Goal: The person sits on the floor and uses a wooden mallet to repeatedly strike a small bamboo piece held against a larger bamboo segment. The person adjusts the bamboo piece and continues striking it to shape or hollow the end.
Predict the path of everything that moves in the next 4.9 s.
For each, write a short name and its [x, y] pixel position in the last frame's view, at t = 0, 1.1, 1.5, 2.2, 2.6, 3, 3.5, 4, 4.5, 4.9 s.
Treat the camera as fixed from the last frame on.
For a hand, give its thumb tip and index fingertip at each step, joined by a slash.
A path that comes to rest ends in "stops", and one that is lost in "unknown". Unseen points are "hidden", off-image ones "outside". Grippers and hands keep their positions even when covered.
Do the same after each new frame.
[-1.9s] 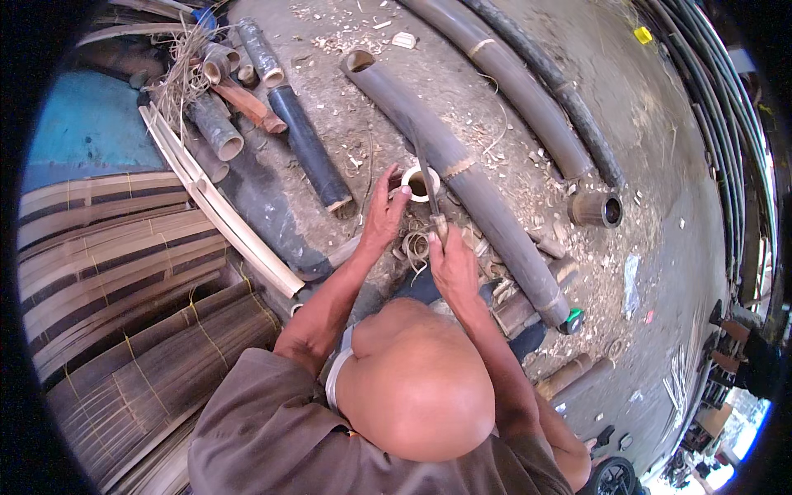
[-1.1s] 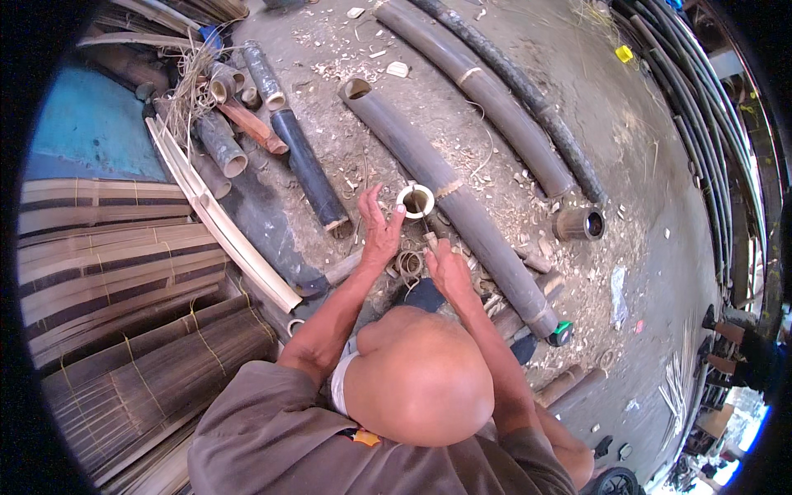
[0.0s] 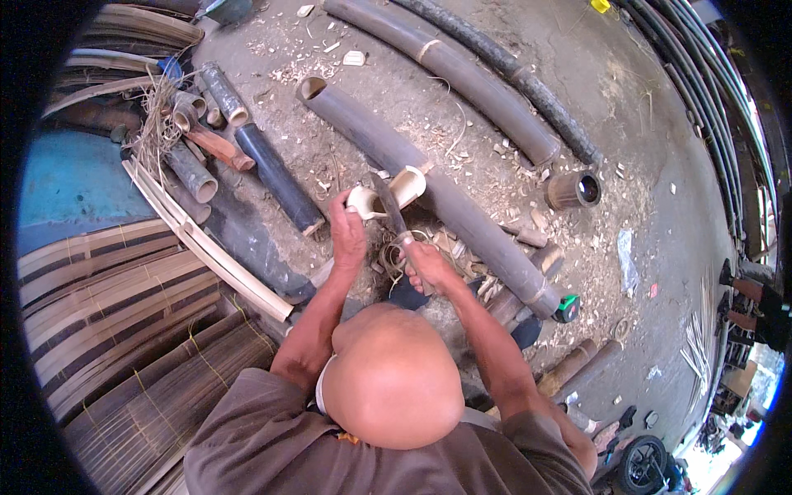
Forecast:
large knife with wooden handle: [394, 213] [461, 208] [492, 194] stops
short split bamboo half: [363, 202] [349, 189] [321, 162] [305, 141] [305, 141] [306, 133] [349, 134] [349, 126] [337, 138] [338, 129]
short split bamboo half: [407, 187] [407, 187] [407, 187] [345, 169] [250, 229] stops
long thick bamboo pole: [439, 192] [439, 192] [439, 192] [436, 190] [446, 200] [440, 193] [469, 187] [473, 196] [456, 212] [460, 209]
left hand: [352, 207]/[350, 192] [336, 169]/[343, 173] [313, 143]/[309, 151] [357, 188]/[324, 160] [257, 236]/[226, 225] [334, 148]/[295, 132] [338, 143]/[335, 132] [344, 151]/[328, 129] [339, 150]/[323, 129] [339, 142]/[323, 121]
right hand: [404, 244]/[405, 260] [477, 253]/[494, 238] [507, 222]/[518, 212] [475, 253]/[497, 214] [458, 245]/[483, 205] [459, 243]/[480, 202] [506, 268]/[531, 228] [510, 283]/[536, 245] [497, 288]/[519, 249] [495, 279]/[517, 241]

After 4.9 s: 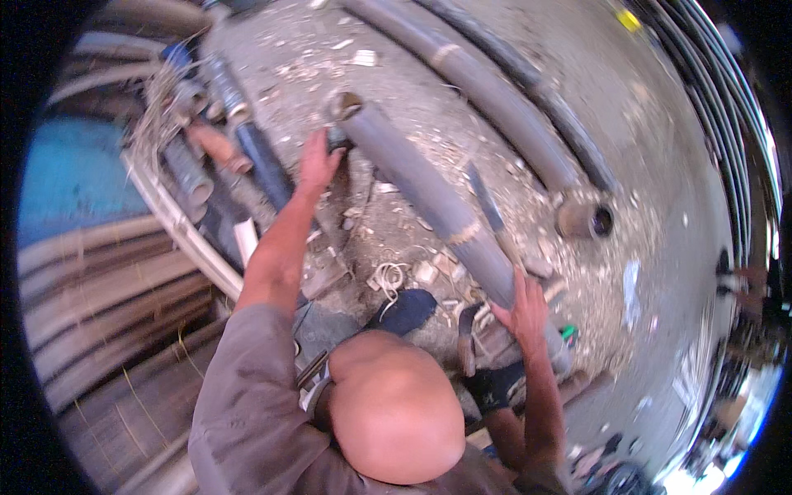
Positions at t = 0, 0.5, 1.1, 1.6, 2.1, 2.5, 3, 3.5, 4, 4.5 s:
short split bamboo half: [337, 139] [320, 140] [328, 138] [329, 129] [343, 152] [343, 152] [328, 143] [320, 125] [324, 122] [323, 138]
long thick bamboo pole: [460, 233] [464, 241] [451, 228] [450, 227] [460, 243] [454, 235] [451, 228] [443, 214] [446, 218] [459, 231]
left hand: [338, 151]/[322, 129] [323, 150]/[308, 128] [329, 151]/[317, 127] [340, 138]/[312, 111] [422, 239]/[462, 207] [418, 232]/[459, 204] [334, 157]/[308, 134] [326, 138]/[311, 117] [330, 137]/[311, 111] [473, 271]/[507, 238]
right hand: [493, 303]/[519, 267] [480, 291]/[508, 253] [480, 293]/[505, 251] [473, 288]/[499, 247] [473, 287]/[514, 264] [475, 327]/[500, 338] [498, 311]/[527, 273] [489, 298]/[509, 253] [486, 300]/[507, 257] [476, 293]/[519, 280]

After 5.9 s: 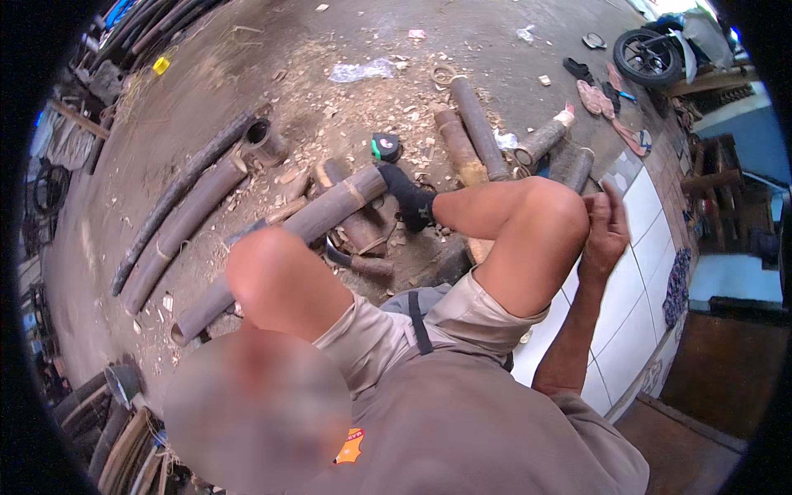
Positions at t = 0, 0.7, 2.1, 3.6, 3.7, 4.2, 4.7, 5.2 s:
long thick bamboo pole: [291, 233] [271, 245] stops
medium grey bamboo tube: [575, 170] [575, 170] [571, 137] [239, 120] [263, 123] [298, 121] [314, 129] [307, 127]
curved gouge with wooden handle: [359, 262] [359, 262] [359, 262] [358, 270] [375, 259] [408, 220] [384, 211] [393, 222]
left hand: [301, 258]/[283, 220] [291, 262]/[276, 226] [235, 164]/[228, 132] [259, 100]/[224, 104] [289, 107]/[251, 108] [336, 128]/[299, 123] [346, 134]/[304, 126] [336, 129]/[296, 121]
right hand: [605, 199]/[598, 184] [439, 265]/[445, 265] [555, 191]/[559, 190] [366, 274]/[367, 262] [370, 264]/[371, 258] [398, 208]/[399, 214] [384, 214]/[395, 222] [388, 225]/[399, 230]

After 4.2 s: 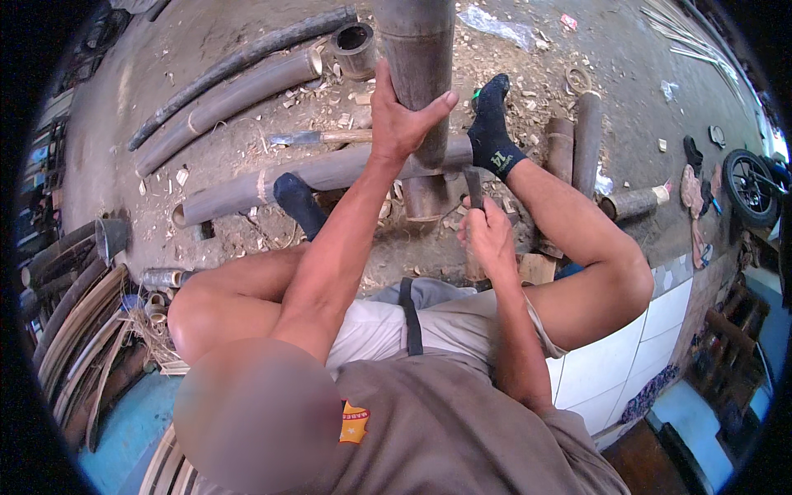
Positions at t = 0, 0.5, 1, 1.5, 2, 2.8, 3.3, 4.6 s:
long thick bamboo pole: [316, 174] [316, 174] [316, 174] [316, 174] [316, 174] [316, 174] [316, 174] [340, 169]
medium grey bamboo tube: [417, 62] [430, 79] [423, 71] [316, 121] [278, 117] stops
curved gouge with wooden handle: [475, 220] [454, 193] [458, 210] [437, 225] [469, 213] [298, 30] [309, 21] [342, 122]
brown wooden club mallet: [558, 152] [558, 152] [558, 152] [558, 152] [558, 152] [558, 152] [558, 152] [565, 175]
left hand: [459, 94]/[414, 62] [465, 105]/[419, 67] [457, 94]/[411, 57] [319, 135]/[326, 99] [472, 209]/[479, 178] [316, 17]/[315, 24] [332, 14]/[326, 18] [447, 180]/[449, 135]
right hand: [473, 205]/[469, 209] [453, 198]/[459, 209] [451, 212]/[459, 220] [439, 244]/[448, 224] [460, 234]/[465, 206] [532, 182]/[538, 180] [461, 123]/[470, 118] [576, 253]/[570, 243]

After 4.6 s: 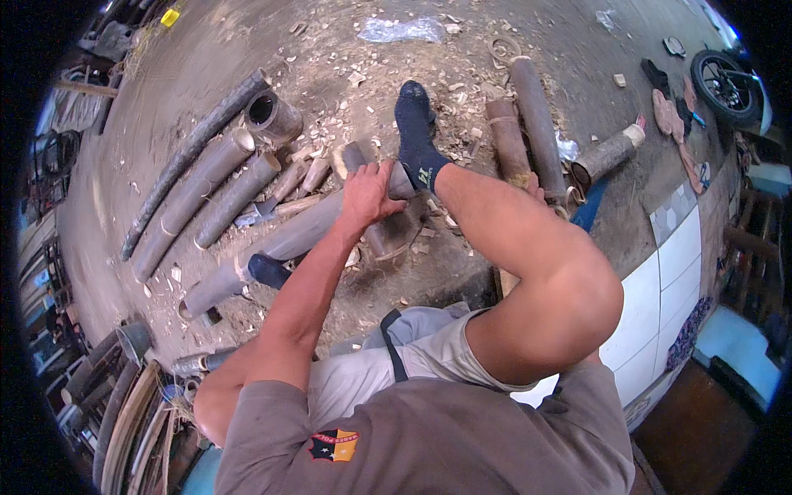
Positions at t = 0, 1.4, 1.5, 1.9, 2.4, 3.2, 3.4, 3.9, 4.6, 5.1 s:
chisel with pale wooden handle: hidden hidden hidden hidden hidden hidden hidden [352, 432] [352, 432] [273, 412]
brown wooden club mallet: [515, 161] [497, 165] [498, 164] [494, 155] [497, 173] [494, 122] [499, 117] [566, 106] [724, 112] [638, 98]
left hand: [402, 207]/[389, 162] [389, 211]/[382, 163] [390, 210]/[381, 163] [389, 207]/[375, 160] [370, 217]/[349, 173] [248, 236]/[235, 217] [194, 258]/[178, 238] [273, 313]/[266, 304] [263, 314]/[259, 315] [291, 345]/[281, 352]
right hand: [545, 245]/[539, 235] [378, 104]/[375, 97] [380, 102]/[380, 93] [489, 196]/[516, 175] [494, 198]/[527, 173] [508, 199]/[533, 174] [506, 200]/[531, 173] [464, 178]/[489, 136] [354, 166]/[369, 112] [497, 179]/[526, 133]

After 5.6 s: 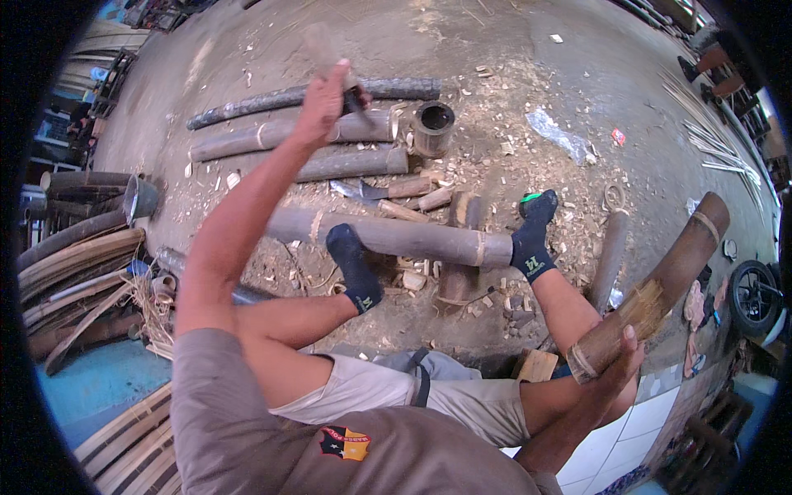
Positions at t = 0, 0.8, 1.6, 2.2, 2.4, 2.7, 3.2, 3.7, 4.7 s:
chisel with pale wooden handle: [340, 84] [417, 87] [545, 282] [539, 262] [537, 259] [535, 258] [533, 255] [528, 256] [524, 256]
brown wooden club mallet: [650, 297] [654, 291] [623, 356] [616, 338] [634, 341] [578, 312] [588, 320] [654, 332] [587, 296]
left hand: [345, 66]/[351, 79] [445, 83]/[421, 82] [551, 295]/[549, 272] [543, 274]/[540, 258] [543, 271]/[538, 255] [540, 269]/[534, 255] [536, 264]/[529, 252] [531, 265]/[524, 252] [468, 259]/[467, 216]
right hand: [623, 331]/[622, 316] [617, 328]/[627, 324] [596, 394]/[599, 361] [564, 380]/[593, 359] [582, 377]/[619, 358] [561, 345]/[591, 332] [588, 355]/[595, 331] [646, 359]/[636, 340] [574, 314]/[581, 294]

